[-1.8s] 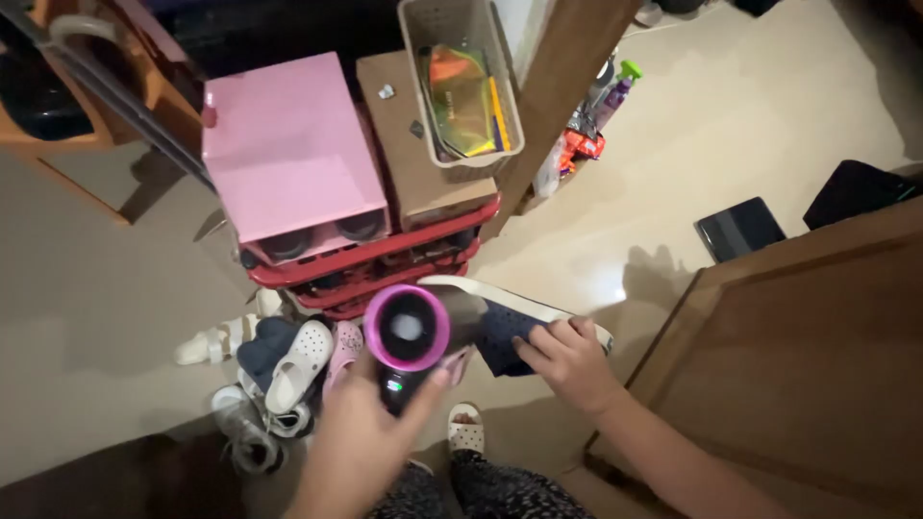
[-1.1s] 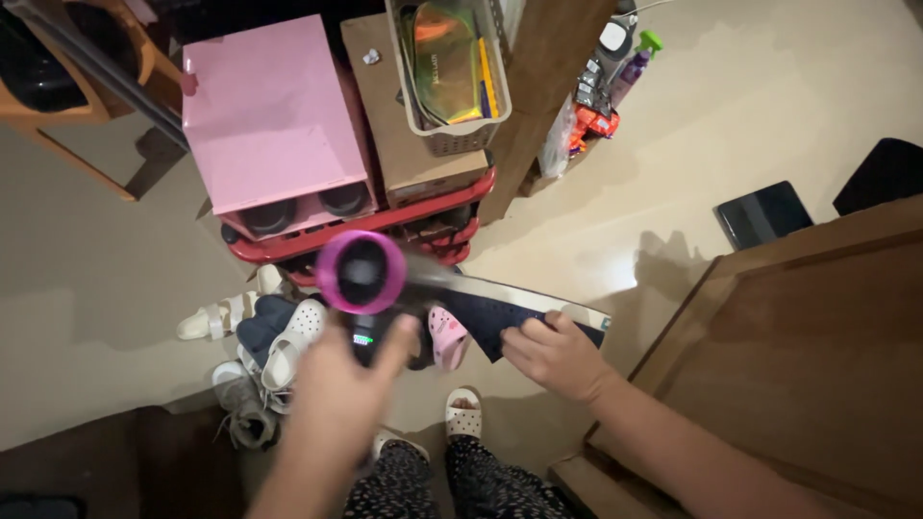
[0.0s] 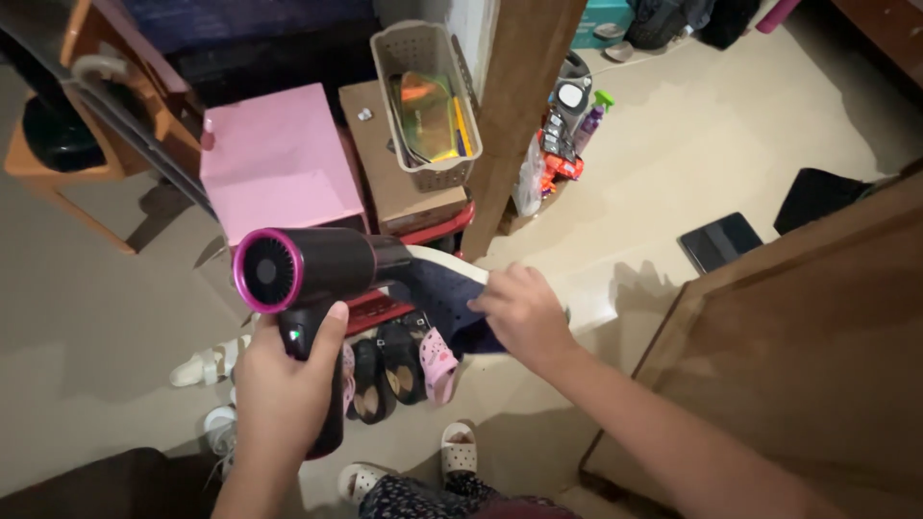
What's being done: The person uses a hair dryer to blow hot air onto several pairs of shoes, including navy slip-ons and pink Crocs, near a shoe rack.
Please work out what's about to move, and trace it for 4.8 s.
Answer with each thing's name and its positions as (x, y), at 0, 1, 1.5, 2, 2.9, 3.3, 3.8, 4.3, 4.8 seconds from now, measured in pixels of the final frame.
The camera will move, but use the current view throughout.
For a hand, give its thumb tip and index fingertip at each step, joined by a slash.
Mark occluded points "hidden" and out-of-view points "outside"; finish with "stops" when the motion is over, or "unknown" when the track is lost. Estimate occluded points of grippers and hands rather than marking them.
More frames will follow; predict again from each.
black and magenta hair dryer: (310, 274) (280, 304) (328, 325) (318, 294) (372, 332) (409, 309) (380, 295) (389, 322) (319, 325)
navy slip-on shoe with white sole: (454, 300) (434, 302) (449, 295) (464, 291) (450, 276) (450, 273) (436, 273) (435, 290) (444, 301)
left hand: (345, 313)/(317, 320) (314, 346)/(289, 332) (349, 369)/(324, 356) (334, 336)/(314, 327) (388, 368)/(364, 335) (419, 350)/(379, 307) (399, 335)/(373, 330) (398, 366)/(350, 344) (348, 368)/(313, 352)
right hand: (487, 317)/(478, 309) (462, 309)/(469, 300) (480, 284)/(490, 295) (491, 281)/(495, 290) (475, 279)/(479, 270) (459, 284)/(461, 274) (453, 288)/(453, 278) (445, 304)/(443, 290) (461, 302)/(459, 290)

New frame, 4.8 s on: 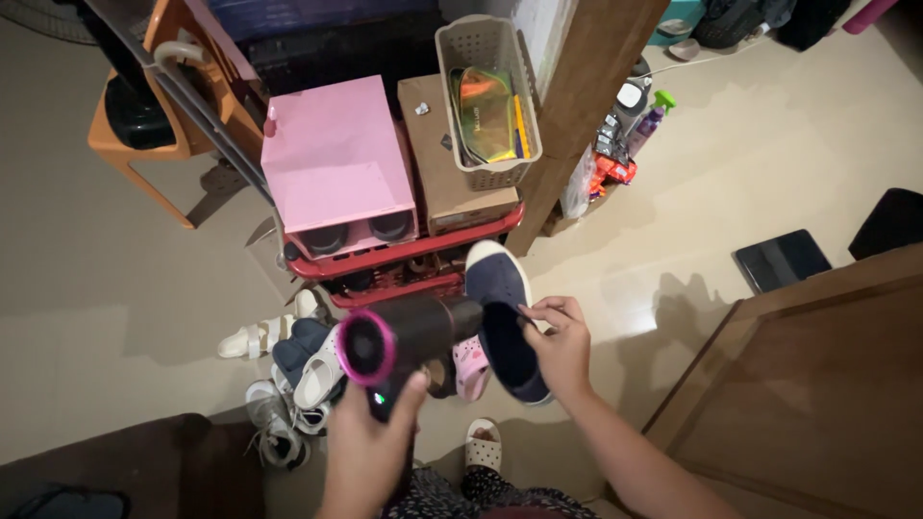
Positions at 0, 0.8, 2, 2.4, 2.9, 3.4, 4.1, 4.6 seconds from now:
black and magenta hair dryer: (398, 340) (391, 303) (442, 297) (411, 283) (391, 284) (379, 306) (442, 334) (459, 363)
navy slip-on shoe with white sole: (506, 320) (512, 338) (517, 364) (515, 349) (500, 333) (484, 361) (515, 388) (526, 342)
left hand: (425, 386)/(389, 365) (401, 334)/(389, 342) (448, 336)/(418, 326) (426, 314)/(400, 309) (406, 316)/(380, 312) (384, 341)/(371, 327) (448, 361)/(440, 352) (454, 391)/(450, 359)
right hand: (524, 323)/(523, 311) (531, 353)/(522, 340) (531, 377)/(518, 367) (536, 357)/(528, 345) (531, 336)/(532, 324) (514, 370)/(518, 361) (539, 396)/(542, 390) (543, 350)/(548, 346)

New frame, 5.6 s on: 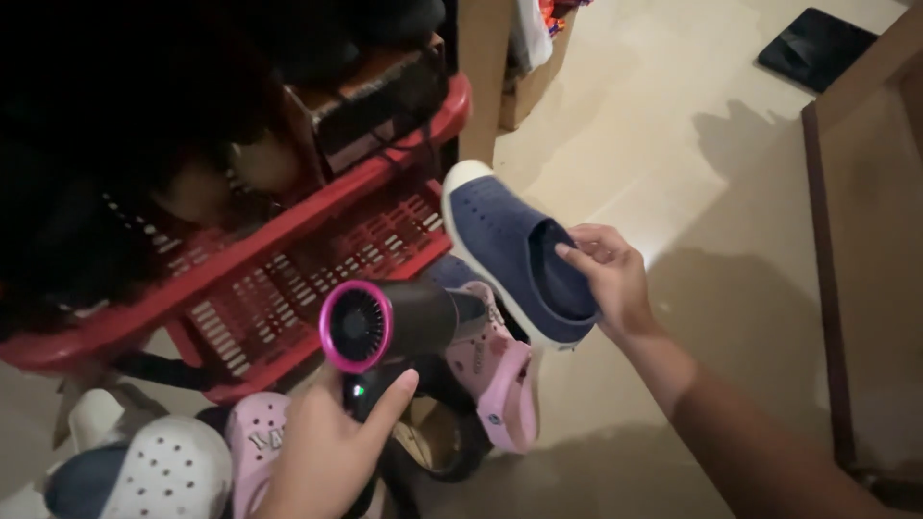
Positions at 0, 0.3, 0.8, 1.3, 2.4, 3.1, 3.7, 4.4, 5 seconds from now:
black and magenta hair dryer: (392, 326) (385, 325) (342, 322) (344, 326) (342, 344) (358, 315) (260, 306) (328, 293) (304, 274)
navy slip-on shoe with white sole: (519, 255) (555, 318) (541, 328) stops
navy slip-on shoe with white sole: (450, 275) (450, 275) (450, 275) (450, 275) (480, 318) (470, 251) (477, 255) (493, 302) (474, 277)
pink Croc clog with charms: (493, 372) (493, 372) (437, 351) (478, 399) (542, 437) stops
left hand: (409, 384)/(373, 361) (408, 375)/(379, 351) (368, 359)/(340, 348) (372, 363)/(343, 348) (365, 388)/(329, 352) (396, 357)/(362, 327) (309, 338)/(274, 331) (366, 337)/(346, 346) (343, 316)/(304, 312)
right hand: (561, 252)/(568, 237) (584, 303)/(605, 298) (482, 336)/(484, 298) (546, 377)/(507, 364) (504, 292)/(489, 304) (477, 288)/(504, 244) (486, 296)/(508, 257) (476, 353)/(473, 323) (468, 328)/(482, 279)

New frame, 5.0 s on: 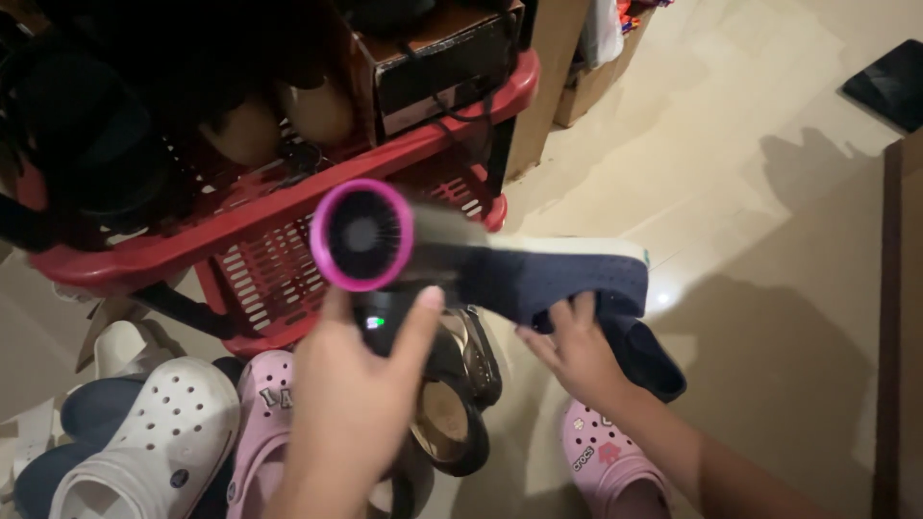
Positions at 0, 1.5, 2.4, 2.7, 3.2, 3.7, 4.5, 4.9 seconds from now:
black and magenta hair dryer: (392, 245) (475, 382) (481, 350) (506, 370) (548, 351) (533, 339) (517, 344) (436, 308)
navy slip-on shoe with white sole: (541, 278) (573, 250) (540, 298) (545, 331) (536, 314) (535, 304) (513, 303) (518, 317)
left hand: (431, 295)/(383, 286) (490, 443)/(447, 366) (504, 397)/(467, 358) (521, 411)/(481, 398) (557, 379)/(512, 362) (546, 377)/(499, 375) (536, 380)/(493, 384) (466, 331)/(442, 329)
right hand: (524, 330)/(545, 282) (625, 263)/(570, 254) (623, 293)/(558, 290) (589, 323)/(576, 340) (558, 379)/(552, 368) (549, 364)/(553, 362) (553, 355)/(559, 341) (524, 349)/(532, 341)

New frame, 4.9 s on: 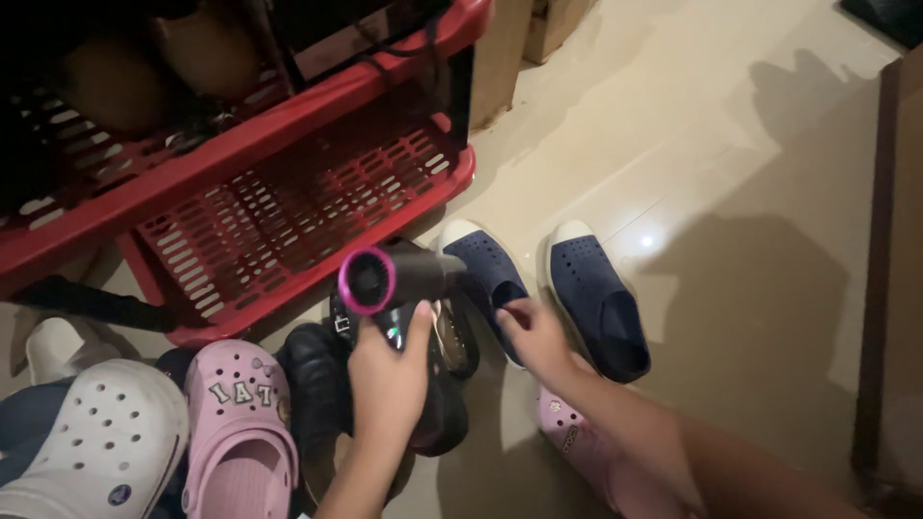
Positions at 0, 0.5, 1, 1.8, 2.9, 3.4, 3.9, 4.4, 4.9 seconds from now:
black and magenta hair dryer: (392, 281) (407, 276) (458, 360) (488, 304) (451, 252) (493, 240) (466, 253) (410, 251) (448, 224)
navy slip-on shoe with white sole: (489, 284) (499, 279) (542, 254) (526, 230) (559, 247) (584, 247) (569, 232) (545, 228) (554, 230)
left hand: (425, 304)/(403, 303) (434, 305)/(409, 304) (479, 407)/(435, 359) (504, 351)/(448, 303) (491, 302)/(441, 272) (531, 298)/(481, 274) (498, 314)/(444, 281) (454, 303)/(410, 276) (485, 284)/(433, 256)
right hand: (501, 315)/(509, 306) (537, 266)/(499, 270) (564, 248)/(563, 249) (578, 231)/(545, 248) (508, 292)/(500, 274) (522, 291)/(510, 275) (527, 283)/(518, 273) (513, 278)/(543, 299) (496, 276)/(506, 279)

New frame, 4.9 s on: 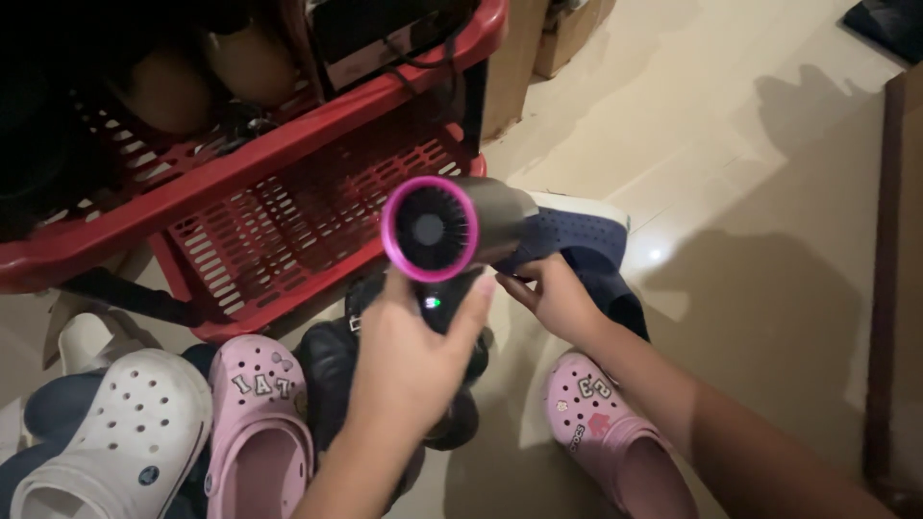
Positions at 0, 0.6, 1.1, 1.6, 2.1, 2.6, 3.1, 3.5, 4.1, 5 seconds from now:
black and magenta hair dryer: (453, 228) (439, 229) (402, 252) (418, 260) (422, 236) (439, 260) (461, 325) (430, 281) (420, 235) (365, 235)
navy slip-on shoe with white sole: (555, 235) (555, 217) (511, 192) (522, 252) (515, 238) (500, 281) (520, 246) (511, 257) (524, 239) (541, 258)
left hand: (488, 284)/(439, 258) (475, 283)/(434, 257) (442, 298)/(394, 288) (454, 311)/(424, 285) (452, 288)/(412, 264) (467, 312)/(432, 289) (479, 383)/(440, 321) (450, 334)/(414, 311) (451, 289)/(402, 262) (404, 270)/(366, 275)
right hand: (500, 280)/(509, 283) (507, 271)/(508, 263) (566, 204)/(561, 218) (571, 218)/(546, 219) (565, 224)/(563, 235) (539, 243)/(541, 261) (567, 232)/(557, 236) (556, 239)/(549, 246) (502, 273)/(535, 300) (516, 304)/(525, 311)

